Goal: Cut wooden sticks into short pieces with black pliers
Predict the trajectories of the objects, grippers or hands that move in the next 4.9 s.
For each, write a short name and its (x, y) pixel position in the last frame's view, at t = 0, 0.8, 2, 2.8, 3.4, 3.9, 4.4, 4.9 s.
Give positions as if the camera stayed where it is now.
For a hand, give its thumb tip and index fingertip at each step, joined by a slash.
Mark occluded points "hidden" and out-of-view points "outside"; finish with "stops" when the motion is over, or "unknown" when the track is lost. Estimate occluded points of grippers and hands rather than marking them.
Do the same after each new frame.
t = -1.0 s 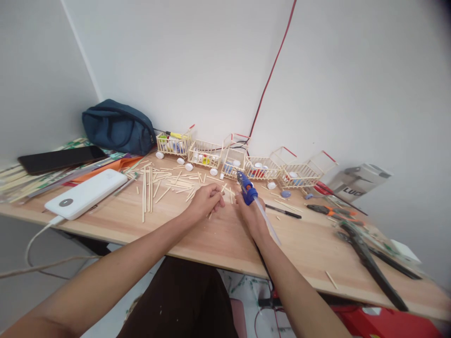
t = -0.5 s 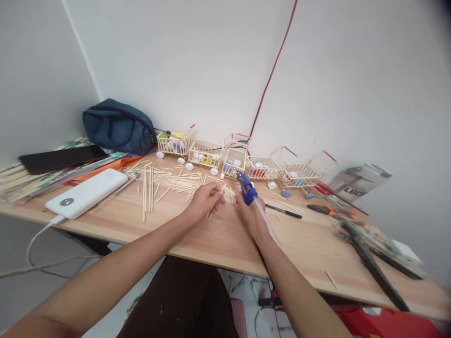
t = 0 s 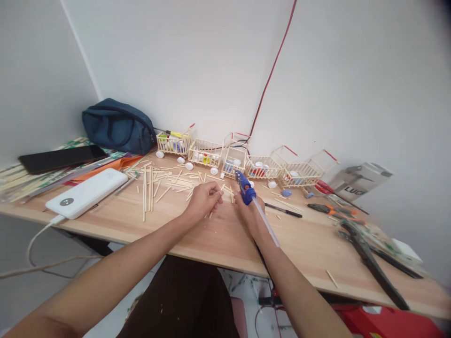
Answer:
blue hot glue gun: (247, 190) (246, 190) (249, 189) (249, 188) (248, 190) (250, 189) (259, 186) (260, 187)
wooden stick with glued crosspiece: (219, 194) (218, 195) (214, 198) (213, 198) (213, 199) (215, 197) (205, 191) (203, 181)
left hand: (224, 193)/(221, 198) (224, 193)/(221, 200) (222, 190)/(219, 194) (223, 188)/(219, 191) (224, 189)/(219, 194) (219, 192)/(218, 192) (209, 187)/(206, 185) (215, 187)/(206, 189)
right hand: (237, 192)/(238, 199) (237, 193)/(237, 200) (237, 188)/(235, 198) (236, 191)/(235, 193) (236, 192)/(235, 195) (238, 190)/(237, 194) (247, 187)/(241, 195) (247, 188)/(246, 192)

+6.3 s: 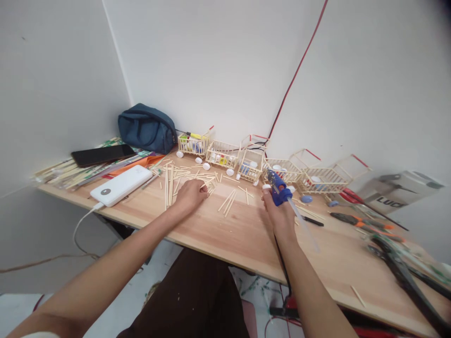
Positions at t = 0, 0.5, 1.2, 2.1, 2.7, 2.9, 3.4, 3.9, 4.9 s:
blue hot glue gun: (279, 190) (279, 190) (275, 190) (273, 191) stops
wooden stick with glued crosspiece: (204, 185) (205, 188) (229, 189) (239, 194) (243, 196) stops
left hand: (206, 194)/(206, 194) (203, 196)/(204, 198) (248, 198)/(239, 201) (240, 197)/(233, 201) (245, 198)/(238, 201) stops

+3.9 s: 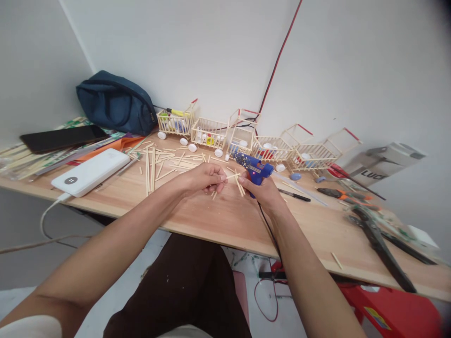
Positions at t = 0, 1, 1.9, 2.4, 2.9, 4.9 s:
blue hot glue gun: (257, 170) (257, 169) (284, 182) (297, 188) (338, 215) hidden
black pliers: (376, 242) (376, 242) (376, 242) (376, 242) (376, 242) (330, 214)
wooden stick with glued crosspiece: (229, 177) (229, 177) (215, 167) (199, 172) (206, 177) (191, 187)
left hand: (230, 180)/(225, 184) (230, 180)/(224, 185) (218, 169)/(213, 176) (207, 169)/(202, 169) (210, 175)/(211, 166) (208, 174)/(205, 173)

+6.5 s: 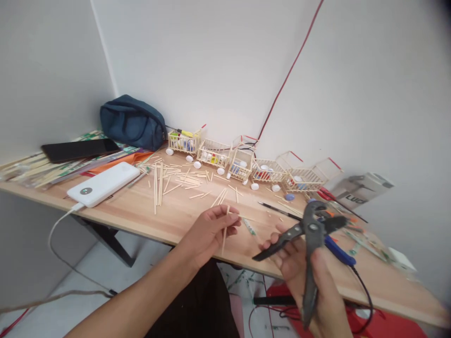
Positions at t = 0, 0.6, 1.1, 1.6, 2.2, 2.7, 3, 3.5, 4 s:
black pliers: (313, 237) (275, 257) (272, 251) (274, 249) (277, 252) (281, 259) (281, 262) (284, 298) outside
wooden stick with glued crosspiece: (225, 229) (248, 218) (247, 220) (248, 222) (253, 226) (256, 229) (257, 232) (268, 287) (267, 294)
left hand: (243, 217)/(238, 217) (258, 219)/(255, 221) (256, 221)/(252, 222) (256, 225)/(252, 225) (259, 228)/(256, 228) (263, 233)/(260, 233) (263, 235)/(261, 236) (271, 294)/(275, 298) (270, 300)/(275, 307)
right hand: (317, 246)/(283, 224) (274, 266)/(252, 252) (260, 263)/(250, 249) (256, 265)/(252, 253) (259, 270)/(254, 264) (262, 276)/(258, 277) (258, 276)/(255, 273) unknown

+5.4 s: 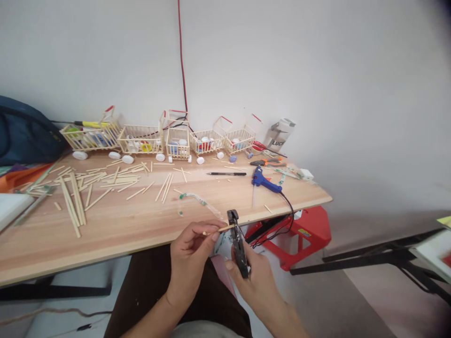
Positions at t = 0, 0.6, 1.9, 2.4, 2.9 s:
black pliers: (238, 243) (241, 238) (242, 241) (252, 236) (267, 212)
wooden stick with glued crosspiece: (212, 231) (217, 227) (219, 229) (216, 227) (224, 239)
left hand: (216, 235)/(215, 234) (221, 230)/(221, 229) (224, 232)/(223, 230) (221, 229)/(220, 228) (238, 226)/(232, 225)
right hand: (227, 260)/(231, 261) (231, 255)/(233, 255) (233, 253)/(237, 259) (240, 248)/(240, 257) (247, 224)/(247, 231)

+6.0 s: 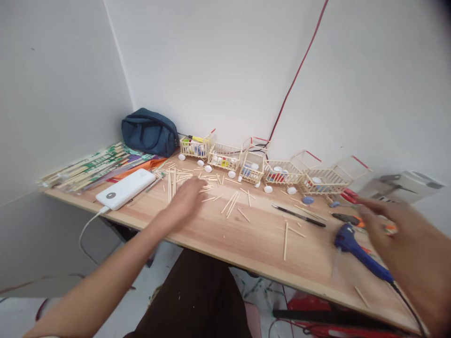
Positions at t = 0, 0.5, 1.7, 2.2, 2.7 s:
short wooden stick: (243, 215) (242, 213) (296, 227) stops
small bunch of short wooden sticks: hidden (210, 194) (259, 210) stops
left hand: (208, 197)/(212, 192) (202, 195)/(204, 197) (257, 220)/(256, 217) stops

